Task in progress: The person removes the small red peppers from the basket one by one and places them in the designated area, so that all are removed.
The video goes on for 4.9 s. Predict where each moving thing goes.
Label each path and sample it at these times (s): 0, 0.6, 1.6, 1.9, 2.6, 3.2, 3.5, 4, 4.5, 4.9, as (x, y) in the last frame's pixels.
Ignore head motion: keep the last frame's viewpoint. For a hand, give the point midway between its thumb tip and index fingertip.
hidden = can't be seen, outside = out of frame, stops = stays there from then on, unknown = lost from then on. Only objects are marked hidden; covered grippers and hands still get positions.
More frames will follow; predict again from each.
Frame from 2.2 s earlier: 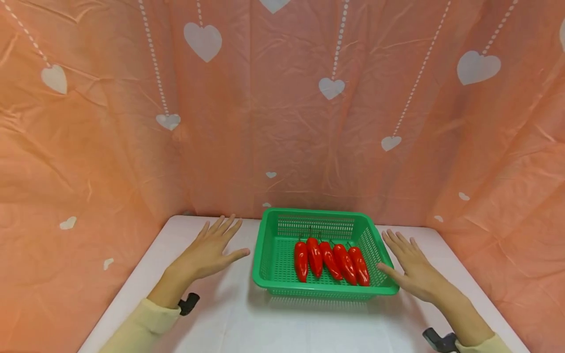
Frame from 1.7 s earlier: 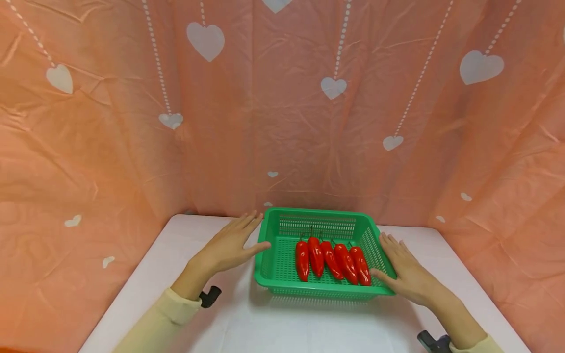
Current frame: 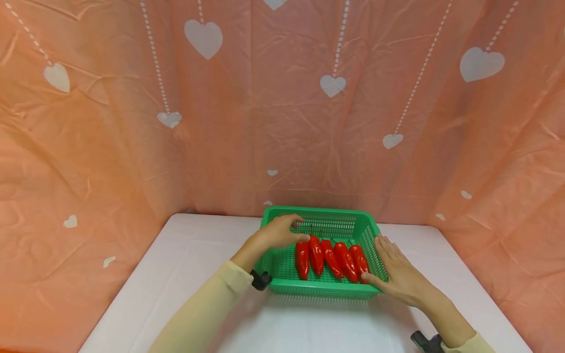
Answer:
small red pepper: (302, 259) (302, 259) (302, 259) (302, 259) (302, 259) (302, 259) (303, 257) (304, 251) (305, 237) (299, 228)
left hand: (305, 231) (305, 233) (299, 246) (299, 247) (301, 249) (302, 248) (304, 246) (306, 240) (305, 225) (299, 216)

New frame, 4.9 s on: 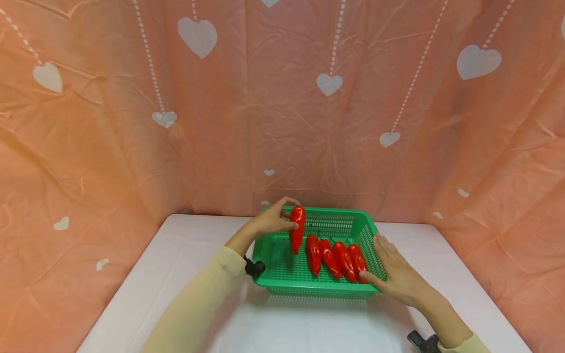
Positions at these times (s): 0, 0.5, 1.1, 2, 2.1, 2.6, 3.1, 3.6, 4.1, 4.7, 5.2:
small red pepper: (297, 228) (285, 222) (264, 214) (239, 230) (238, 233) (237, 245) stops
left hand: (296, 216) (284, 209) (260, 202) (236, 217) (235, 221) (234, 233) (234, 240) (235, 242) (234, 242) (231, 240) (234, 228)

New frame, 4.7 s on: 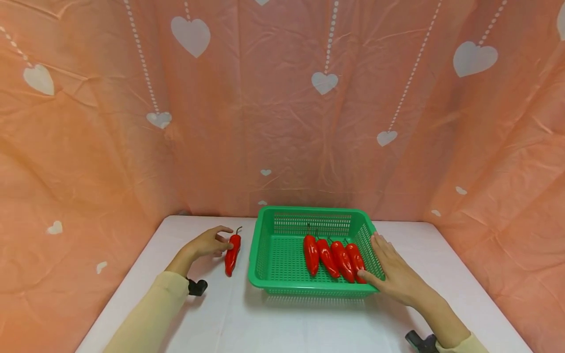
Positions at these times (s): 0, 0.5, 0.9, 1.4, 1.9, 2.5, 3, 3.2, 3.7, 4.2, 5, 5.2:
left hand: (229, 240) (232, 229) (239, 220) (256, 211) (277, 206) (292, 210) (299, 214) (302, 217) (305, 225) (306, 235) (309, 243) (309, 244)

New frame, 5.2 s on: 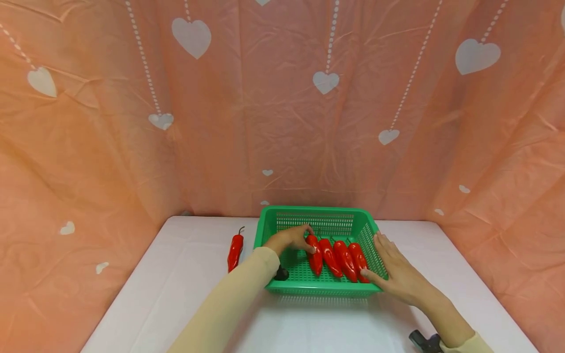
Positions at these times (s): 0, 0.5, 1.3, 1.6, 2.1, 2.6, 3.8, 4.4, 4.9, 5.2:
small red pepper: (315, 255) (314, 255) (310, 251) (313, 245) (313, 235) (306, 228) (264, 213) (246, 217) (228, 227) (223, 234)
left hand: (312, 244) (312, 245) (311, 239) (315, 233) (314, 223) (305, 214) (261, 199) (241, 204) (226, 213) (221, 221)

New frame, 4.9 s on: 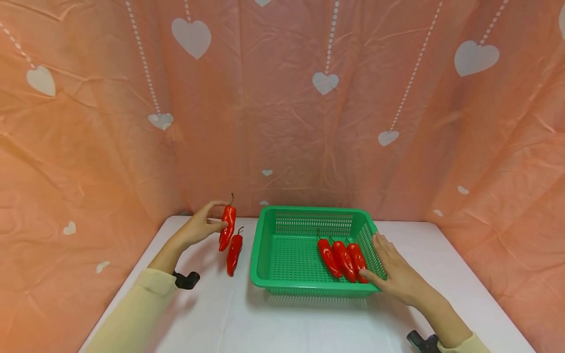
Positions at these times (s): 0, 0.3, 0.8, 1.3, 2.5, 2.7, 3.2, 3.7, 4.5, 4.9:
small red pepper: (227, 227) (222, 234) (219, 245) (221, 250) stops
left hand: (225, 213) (220, 222) (218, 233) (218, 239) (219, 242) (219, 241) (218, 240) (216, 233) (238, 209) (255, 202)

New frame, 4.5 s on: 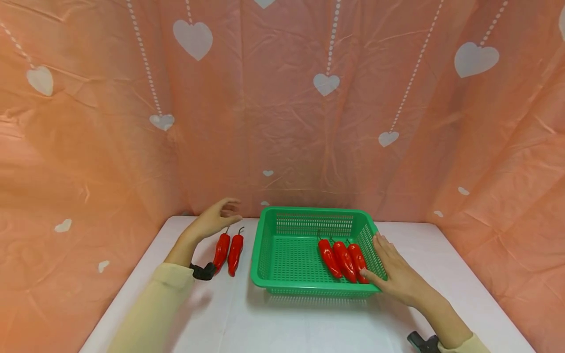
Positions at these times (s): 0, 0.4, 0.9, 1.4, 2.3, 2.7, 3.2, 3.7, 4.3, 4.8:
left hand: (238, 210) (255, 203) (276, 200) (289, 202) (308, 213) (314, 220) (318, 229) (320, 238) (324, 242) (323, 245)

